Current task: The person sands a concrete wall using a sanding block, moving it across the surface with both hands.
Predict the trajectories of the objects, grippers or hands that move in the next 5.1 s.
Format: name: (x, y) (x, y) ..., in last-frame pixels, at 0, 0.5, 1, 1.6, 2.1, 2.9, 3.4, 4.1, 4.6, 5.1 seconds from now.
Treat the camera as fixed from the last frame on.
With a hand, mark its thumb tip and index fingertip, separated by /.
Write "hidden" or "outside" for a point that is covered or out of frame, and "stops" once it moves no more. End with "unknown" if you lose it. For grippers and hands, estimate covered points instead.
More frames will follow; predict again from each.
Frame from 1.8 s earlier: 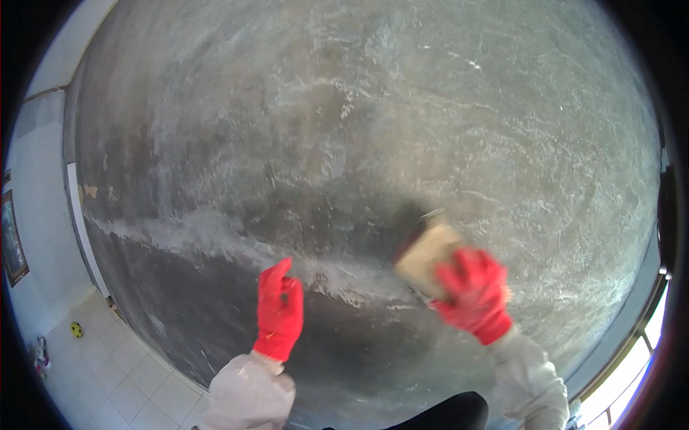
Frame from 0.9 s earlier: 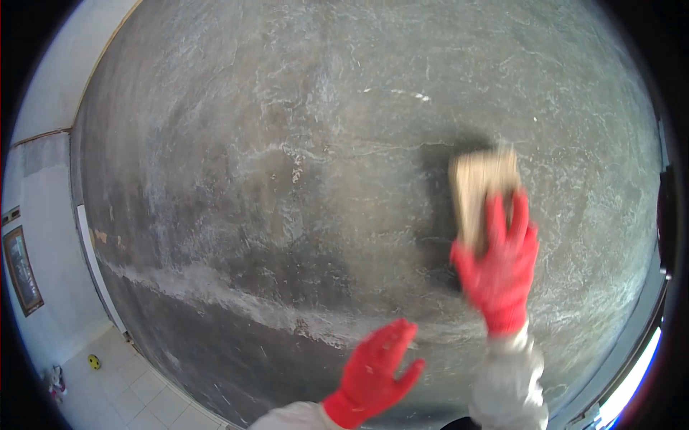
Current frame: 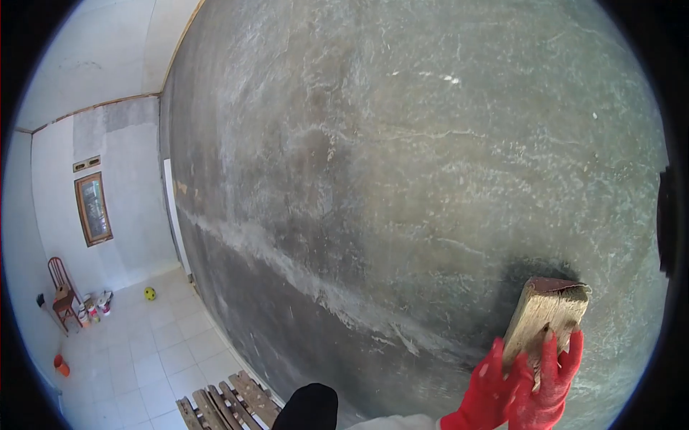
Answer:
wooden sanding block: (541, 333) (580, 269) (498, 249) (401, 287) (378, 187) (341, 253) (332, 281) (334, 268) (336, 297) (297, 245)
left hand: (525, 380)/(527, 345) (561, 326)/(587, 278) (497, 310)/(508, 262) (419, 315)/(416, 279) (398, 242)/(379, 192) (360, 290)/(339, 250) (349, 307)/(328, 274) (344, 295)/(327, 260) (343, 317)/(328, 287) (310, 275)/(288, 244)
right hand: (529, 369)/(547, 334) (534, 405)/(553, 379) (496, 416)/(507, 399) (441, 413)/(447, 399) (421, 408)/(430, 393) (463, 338)/(475, 317) stops

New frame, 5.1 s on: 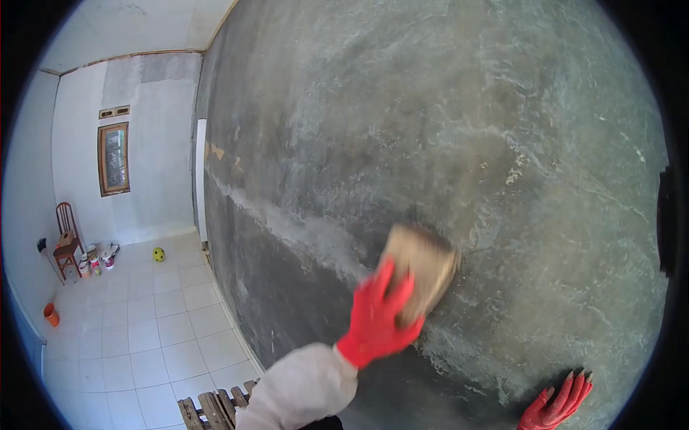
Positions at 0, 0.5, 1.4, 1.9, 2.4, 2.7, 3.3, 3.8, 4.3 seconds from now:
wooden sanding block: (413, 275) (418, 169) (351, 278) (319, 241) (302, 189) (284, 245) (495, 343) hidden hidden
left hand: (417, 314)/(407, 274) (438, 202)/(414, 142) (362, 302)/(348, 266) (333, 251)/(310, 219) (305, 208)/(285, 181) (288, 232)/(269, 215) (471, 372)/(484, 334) (477, 378)/(489, 349) (387, 351)/(386, 327)
right hand: (553, 384)/(574, 371) (553, 383)/(572, 369) (551, 384)/(572, 371) (546, 382)/(567, 368) (543, 380)/(565, 366) (545, 379)/(568, 366) (460, 383)/(483, 366) unknown

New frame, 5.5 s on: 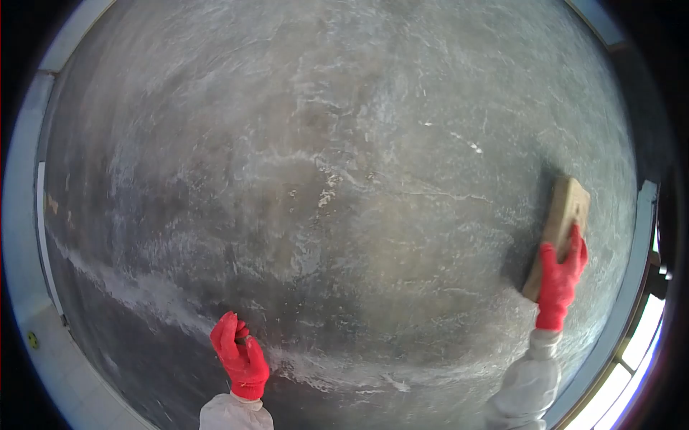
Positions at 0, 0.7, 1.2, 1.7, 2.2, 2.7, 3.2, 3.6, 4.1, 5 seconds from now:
wooden sanding block: (560, 236) (487, 194) (584, 190) (336, 304) (260, 334) (216, 306) (198, 200) (167, 138) (129, 147) (117, 250)
left hand: (246, 334)/(232, 314) (206, 324)/(185, 307) (199, 319)/(177, 307) (172, 324)/(151, 309) (181, 331)/(161, 317) (176, 341)/(163, 327) (185, 345)/(161, 335) (186, 348)/(157, 337) (193, 350)/(166, 339) (199, 351)/(175, 339)
right hand: (538, 255)/(567, 227) (461, 246)/(488, 190) (577, 189)/(591, 179) (361, 339)/(340, 298) (284, 359)/(251, 317) (230, 336)/(204, 294) (203, 255)/(188, 210) (158, 184)/(153, 141) (125, 164)/(125, 143) (108, 258)/(102, 243)

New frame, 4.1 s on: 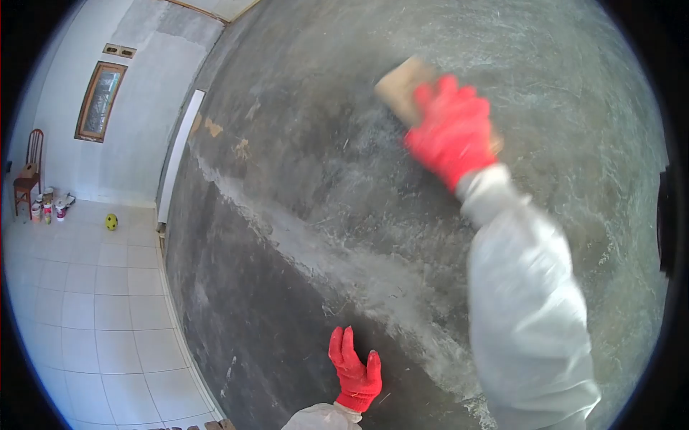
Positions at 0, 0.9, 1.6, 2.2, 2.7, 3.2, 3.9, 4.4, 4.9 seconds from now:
wooden sanding block: (433, 111) (317, 205) (522, 329) (597, 413) (564, 419) hidden hidden hidden (608, 294)
left hand: (375, 351)/(348, 327) (380, 354)/(357, 332) (331, 374)/(317, 354) (492, 378)/(493, 347) (480, 363)/(478, 335) unknown
right hand: (421, 124)/(426, 103) (302, 208)/(298, 189) (500, 376)/(526, 327) unknown

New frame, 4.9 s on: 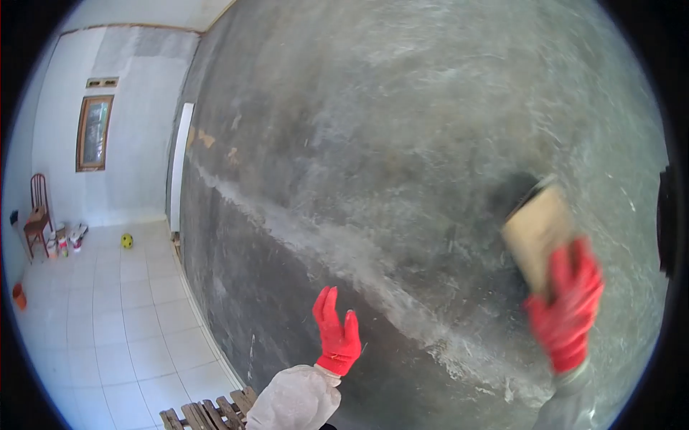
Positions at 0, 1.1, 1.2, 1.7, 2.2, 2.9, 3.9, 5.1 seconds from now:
wooden sanding block: (547, 247) (357, 242) (375, 232) (317, 228) (306, 153) (293, 181) (400, 283) (590, 425)
left hand: (351, 311)/(332, 287) (365, 317)/(339, 298) (365, 317)/(340, 299) (368, 318)/(345, 299) (371, 319)/(349, 299) (373, 320)/(349, 299) (359, 326)/(349, 310) (529, 392)/(543, 373)
right hand: (544, 291)/(557, 245) (355, 274)/(342, 238) (376, 265)/(361, 226) (319, 252)/(304, 223) (300, 168)/(300, 144) (289, 195)/(283, 174) (396, 309)/(390, 275) unknown

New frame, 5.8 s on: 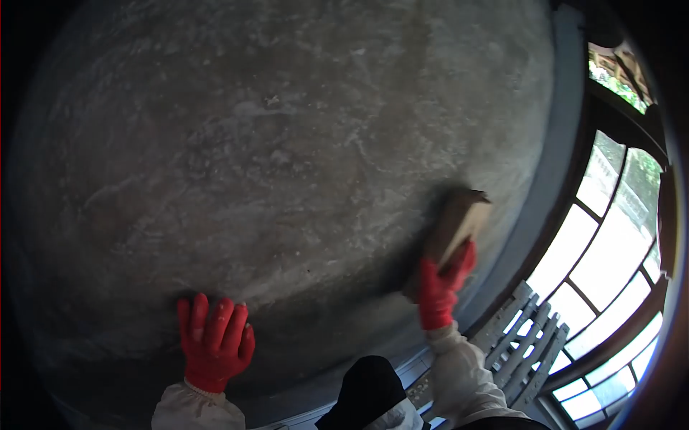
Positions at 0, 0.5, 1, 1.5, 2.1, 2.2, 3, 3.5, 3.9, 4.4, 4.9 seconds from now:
wooden sanding block: (452, 239) (377, 245) (387, 240) (387, 246) (419, 291) (424, 284) (372, 207) (340, 298) (334, 321) (322, 247) (293, 223)
left hand: (240, 326)/(234, 306) (243, 331)/(235, 305) (245, 334)/(231, 311) (237, 337)/(228, 320) (240, 323)/(235, 301) (241, 323)/(235, 300) (242, 326)/(244, 310) (244, 335)/(248, 324) (175, 341)/(157, 322) (158, 338)/(131, 318) (134, 344)/(104, 323)
right hand: (420, 260)/(468, 236) (358, 292)/(390, 245) (365, 283)/(406, 233) (360, 280)/(405, 240) (389, 308)/(432, 288) (396, 299)/(438, 276) (342, 256)/(388, 194) (318, 325)/(342, 300) (313, 340)/(338, 331) (299, 277)/(331, 239) (268, 255)/(300, 190)

